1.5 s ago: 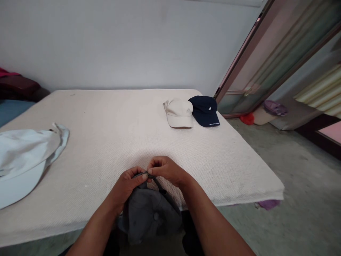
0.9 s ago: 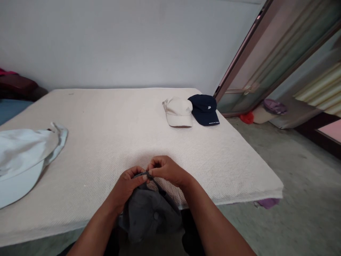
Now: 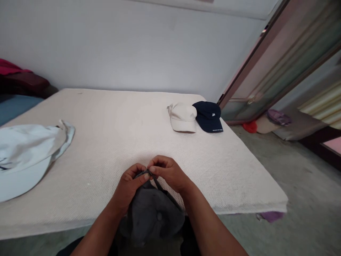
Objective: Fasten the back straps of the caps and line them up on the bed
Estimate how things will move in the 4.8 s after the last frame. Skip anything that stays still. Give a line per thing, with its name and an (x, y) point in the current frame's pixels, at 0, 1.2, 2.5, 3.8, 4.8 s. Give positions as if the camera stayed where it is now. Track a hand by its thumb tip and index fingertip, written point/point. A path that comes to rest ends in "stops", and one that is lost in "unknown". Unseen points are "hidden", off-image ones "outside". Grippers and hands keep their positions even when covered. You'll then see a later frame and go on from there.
gray baseball cap with white lettering: (151, 211) (144, 234) (146, 233) stops
left hand: (151, 174)/(147, 174) (145, 199)/(144, 194) (148, 198)/(144, 195) (146, 195)/(144, 193) (148, 200)/(148, 199)
right hand: (151, 169)/(150, 170) (149, 199)/(150, 197) (149, 197)/(152, 196) (148, 194)/(152, 193) (144, 196)/(147, 194)

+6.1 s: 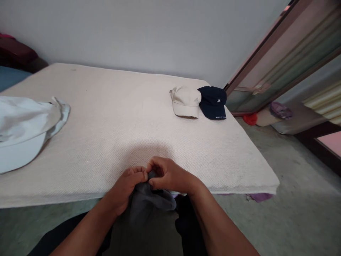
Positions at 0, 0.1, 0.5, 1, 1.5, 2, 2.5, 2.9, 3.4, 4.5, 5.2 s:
gray baseball cap with white lettering: (149, 201) (150, 201) (151, 200) (151, 200) (151, 199) (149, 201) (150, 201) (154, 193) (151, 173) (109, 143) (131, 134)
left hand: (148, 178)/(145, 180) (148, 178)/(145, 180) (148, 179)/(148, 179) (143, 177)/(145, 175) (140, 173)/(140, 173) (144, 166)/(145, 171) (141, 160)/(141, 164) (136, 154)/(140, 152) (123, 141)/(136, 145) (84, 143)/(84, 129) (91, 131)/(103, 124)
right hand: (154, 184)/(148, 175) (152, 182)/(148, 174) (154, 184)/(149, 176) (153, 184)/(151, 175) (151, 179)/(150, 171) (148, 174)/(148, 164) (161, 157)/(160, 151) (167, 143)/(166, 140) (172, 134)/(172, 130) (148, 159)/(146, 155) (167, 141)/(166, 140)

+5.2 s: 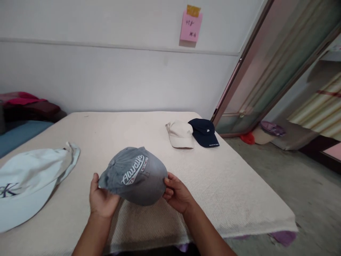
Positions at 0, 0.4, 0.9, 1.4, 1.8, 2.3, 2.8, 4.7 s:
gray baseball cap with white lettering: (134, 176) (147, 156) (157, 127) (157, 131) (157, 134) stops
white baseball cap with CK logo: (28, 182) (28, 182) (28, 182) (28, 182) (28, 182) (28, 182) (36, 176) (152, 189)
left hand: (99, 174)/(110, 166) (115, 174)/(126, 168) (120, 179)/(125, 174) (120, 180)/(123, 177) (100, 184)/(99, 182) (3, 235)/outside (39, 200)/(33, 204) outside/(151, 232)
right hand: (166, 179)/(165, 177) (166, 164)/(168, 163) (165, 135)/(165, 135) unknown

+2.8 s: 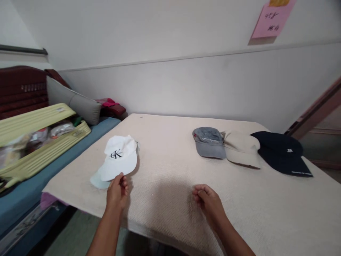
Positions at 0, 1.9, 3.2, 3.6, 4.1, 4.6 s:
white baseball cap with CK logo: (120, 156) (215, 201) outside outside outside outside
left hand: (125, 174)/(122, 176) outside/(221, 249) (190, 217)/(190, 214) (192, 218)/(193, 213) (199, 217)/(196, 210) (206, 219)/(204, 218)
right hand: (197, 190)/(196, 188) (242, 196)/(232, 188) (218, 223)/(212, 220) (223, 218)/(217, 211) (205, 211)/(199, 205) (203, 216)/(204, 214)

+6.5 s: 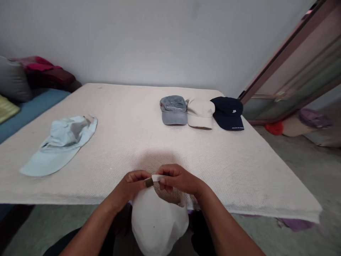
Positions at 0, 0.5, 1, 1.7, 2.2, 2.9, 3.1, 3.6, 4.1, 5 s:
left hand: (151, 181)/(152, 180) (153, 182)/(154, 183) (151, 181)/(152, 183) (152, 184)/(152, 187) (152, 183)/(151, 187) (153, 181)/(151, 185) (154, 181)/(151, 186) (155, 184)/(152, 189) (156, 183)/(152, 188) (156, 185)/(155, 189)
right hand: (160, 181)/(160, 185) (159, 181)/(164, 187) (159, 181)/(162, 187) (160, 187)/(164, 191) (159, 185)/(160, 190) (158, 184)/(158, 188) (157, 185)/(160, 189) (157, 187)/(162, 191) (158, 187)/(162, 192) (158, 187)/(151, 180)

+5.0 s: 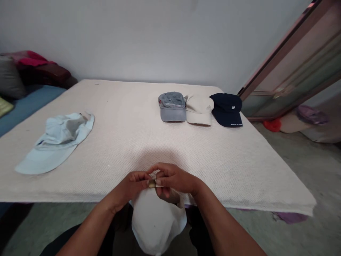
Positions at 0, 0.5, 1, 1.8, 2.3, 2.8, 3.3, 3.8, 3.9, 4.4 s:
left hand: (153, 182)/(153, 186) (151, 181)/(151, 181) (150, 181)/(145, 177) (151, 187)/(147, 181) (148, 178)/(153, 178) (148, 183)/(152, 182) (150, 182)/(151, 185) (151, 182)/(148, 188) (151, 182)/(148, 188) (147, 170)/(147, 179)
right hand: (155, 183)/(148, 177) (158, 181)/(159, 184) (156, 180)/(158, 184) (157, 181)/(160, 185) (158, 180)/(162, 183) (157, 181)/(161, 184) (154, 182)/(159, 185) (156, 182)/(159, 185) (155, 182)/(160, 186) (159, 175)/(164, 179)

